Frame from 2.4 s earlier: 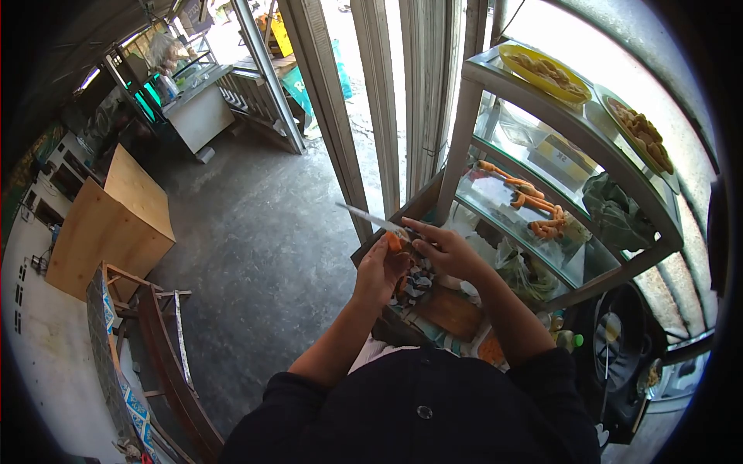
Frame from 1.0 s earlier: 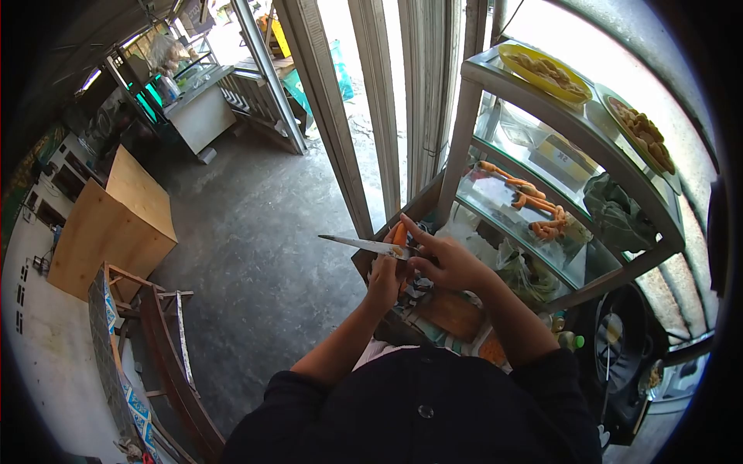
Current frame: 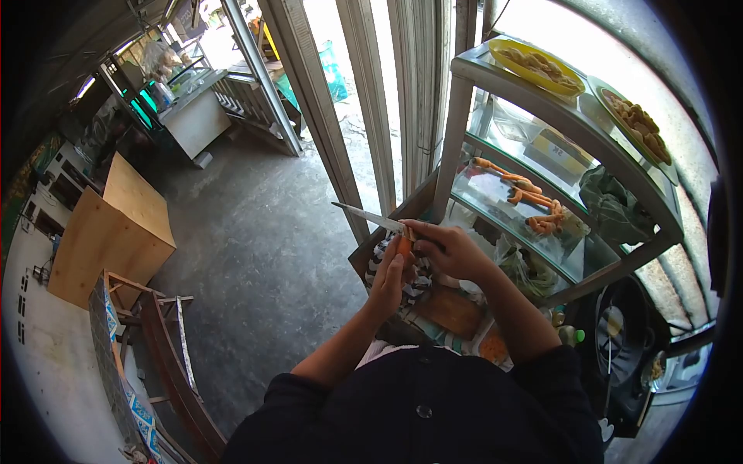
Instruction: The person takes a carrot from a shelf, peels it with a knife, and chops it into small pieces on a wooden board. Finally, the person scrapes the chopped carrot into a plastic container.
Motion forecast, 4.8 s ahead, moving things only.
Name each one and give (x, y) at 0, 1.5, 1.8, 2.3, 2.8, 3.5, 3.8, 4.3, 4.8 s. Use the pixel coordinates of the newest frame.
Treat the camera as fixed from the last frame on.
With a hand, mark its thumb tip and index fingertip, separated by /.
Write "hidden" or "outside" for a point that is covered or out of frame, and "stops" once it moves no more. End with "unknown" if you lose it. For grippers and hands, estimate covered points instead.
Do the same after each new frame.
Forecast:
kitchen knife: (383, 222) (373, 260) (383, 233) (381, 251) (376, 242) (369, 257) (376, 232) (371, 263) (371, 265)
left hand: (395, 253)/(402, 232) (388, 241)/(403, 225) (395, 246)/(409, 238) (393, 237)/(404, 227) (394, 241)/(403, 231) (380, 232)/(403, 241) (395, 245)/(420, 253) (382, 236)/(406, 242) (386, 237)/(407, 251)
right hand: (420, 247)/(405, 215) (414, 269)/(404, 218) (419, 253)/(407, 213) (422, 260)/(408, 213) (416, 259)/(399, 216) (411, 270)/(401, 214) (421, 256)/(403, 217) (409, 276)/(405, 213) (410, 279)/(407, 215)

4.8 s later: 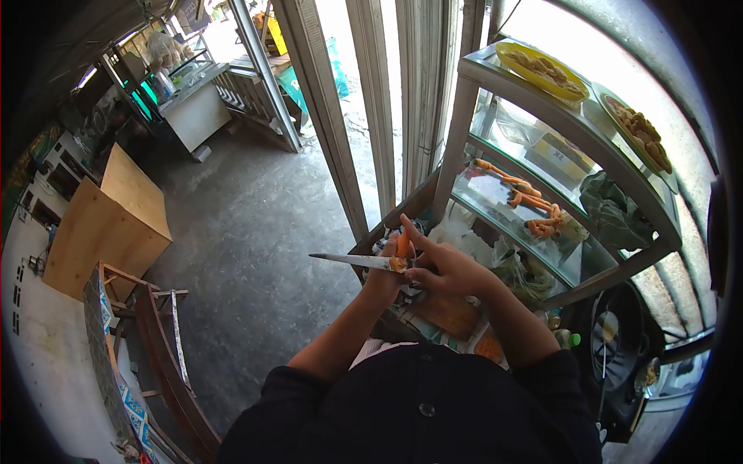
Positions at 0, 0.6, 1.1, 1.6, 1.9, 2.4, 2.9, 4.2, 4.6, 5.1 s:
kitchen knife: (371, 262) (372, 249) (374, 239) (368, 240) (370, 235) (380, 209) (379, 203) (380, 196) (398, 188) (456, 255)
small carrot: (403, 246) (398, 242) (393, 237) (387, 236) (389, 237) (390, 237) (380, 231) (392, 227) (387, 227) (418, 266)
left hand: (387, 235)/(407, 250) (382, 234)/(401, 245) (381, 232)/(394, 247) (382, 234)/(390, 237) (380, 233)/(391, 241) (379, 225)/(394, 239) (380, 229)/(389, 230) (391, 224)/(397, 220) (378, 218)/(397, 222) (419, 270)/(412, 263)
right hand: (411, 278)/(409, 213) (411, 266)/(401, 219) (404, 248)/(392, 226) (397, 249)/(386, 216) (400, 250)/(388, 219) (401, 232)/(392, 209) (411, 221)/(400, 202) (400, 226)/(398, 205) (416, 220)/(414, 191) (452, 279)/(451, 268)

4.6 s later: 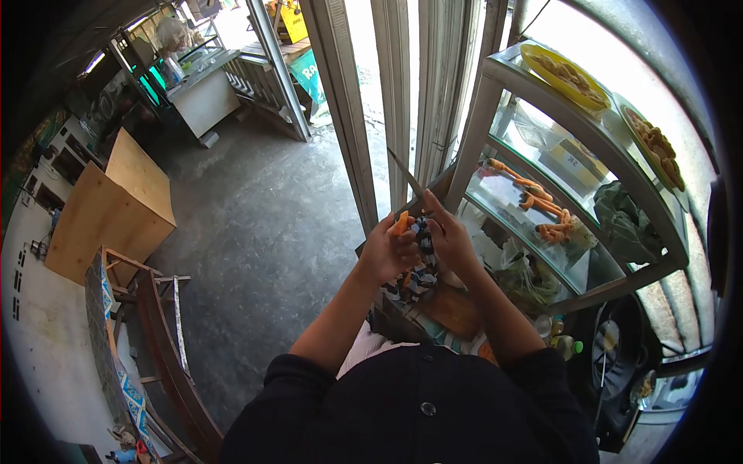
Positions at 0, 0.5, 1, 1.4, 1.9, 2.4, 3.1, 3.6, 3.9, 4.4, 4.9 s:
kitchen knife: (414, 186) (467, 256) (451, 332) stops
small carrot: (401, 225) (428, 265) (446, 304) stops
left hand: (392, 216)/(411, 220) (429, 269)/(422, 261) (453, 311)/(445, 308) (453, 312)/(451, 304) (453, 310)/(448, 305) stops
right hand: (431, 220)/(431, 190) (462, 280)/(462, 269) (447, 351)/(441, 356) (444, 347)/(442, 353) stops

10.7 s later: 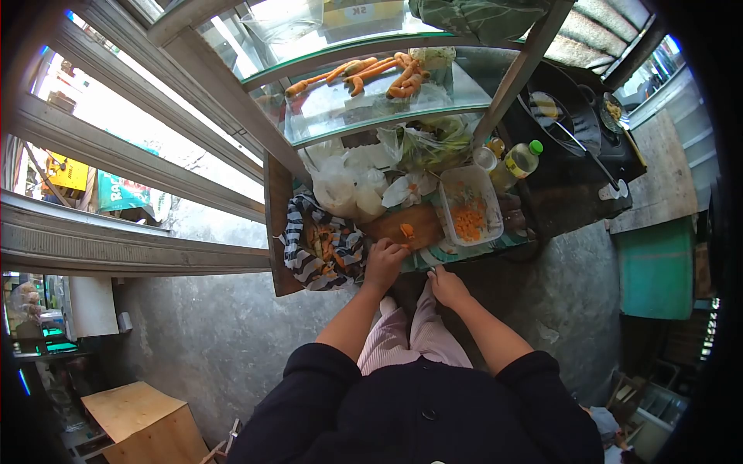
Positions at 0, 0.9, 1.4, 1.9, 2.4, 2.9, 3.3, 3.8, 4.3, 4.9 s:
left hand: (399, 258)/(407, 252) (399, 244)/(396, 239) stops
right hand: (431, 272)/(438, 274) (430, 270)/(437, 270) (427, 271)/(436, 271) (441, 287)/(449, 289) (431, 274)/(439, 275) (444, 285)/(452, 288) (433, 280)/(441, 281) (441, 288)/(450, 290) (431, 282)/(440, 284) (430, 280)/(438, 280)

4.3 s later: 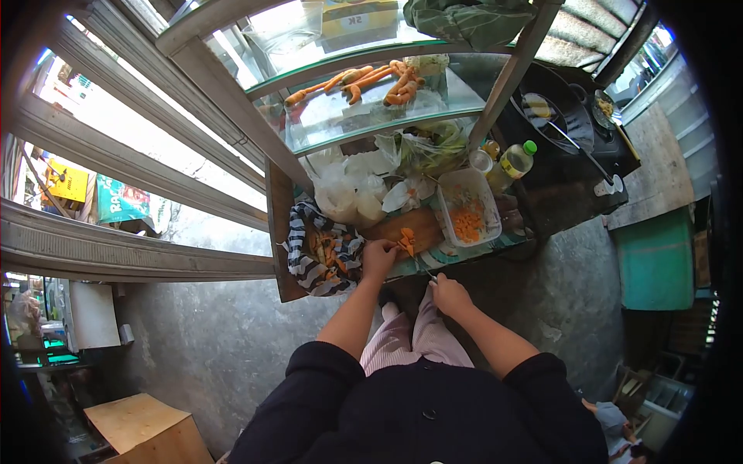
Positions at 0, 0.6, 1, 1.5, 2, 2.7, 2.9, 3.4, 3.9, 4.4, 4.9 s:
kitchen knife: (423, 268) (420, 265) (431, 268) (432, 261) (437, 262) (434, 255) (428, 255) stops
left hand: (397, 247)/(393, 243) (400, 247)/(395, 244) (401, 246)/(393, 239) (410, 251)/(398, 235) (415, 257)/(413, 251) (411, 246)/(413, 230) (413, 243)/(411, 231) (412, 243)/(410, 236) stops
right hand: (433, 283)/(442, 285) (431, 282)/(439, 281) (439, 283)/(445, 286) (438, 280)/(443, 285) (442, 280)/(445, 286) (442, 269)/(447, 272) (435, 269)/(439, 273) (432, 269)/(437, 273) (437, 277)/(443, 279) stops

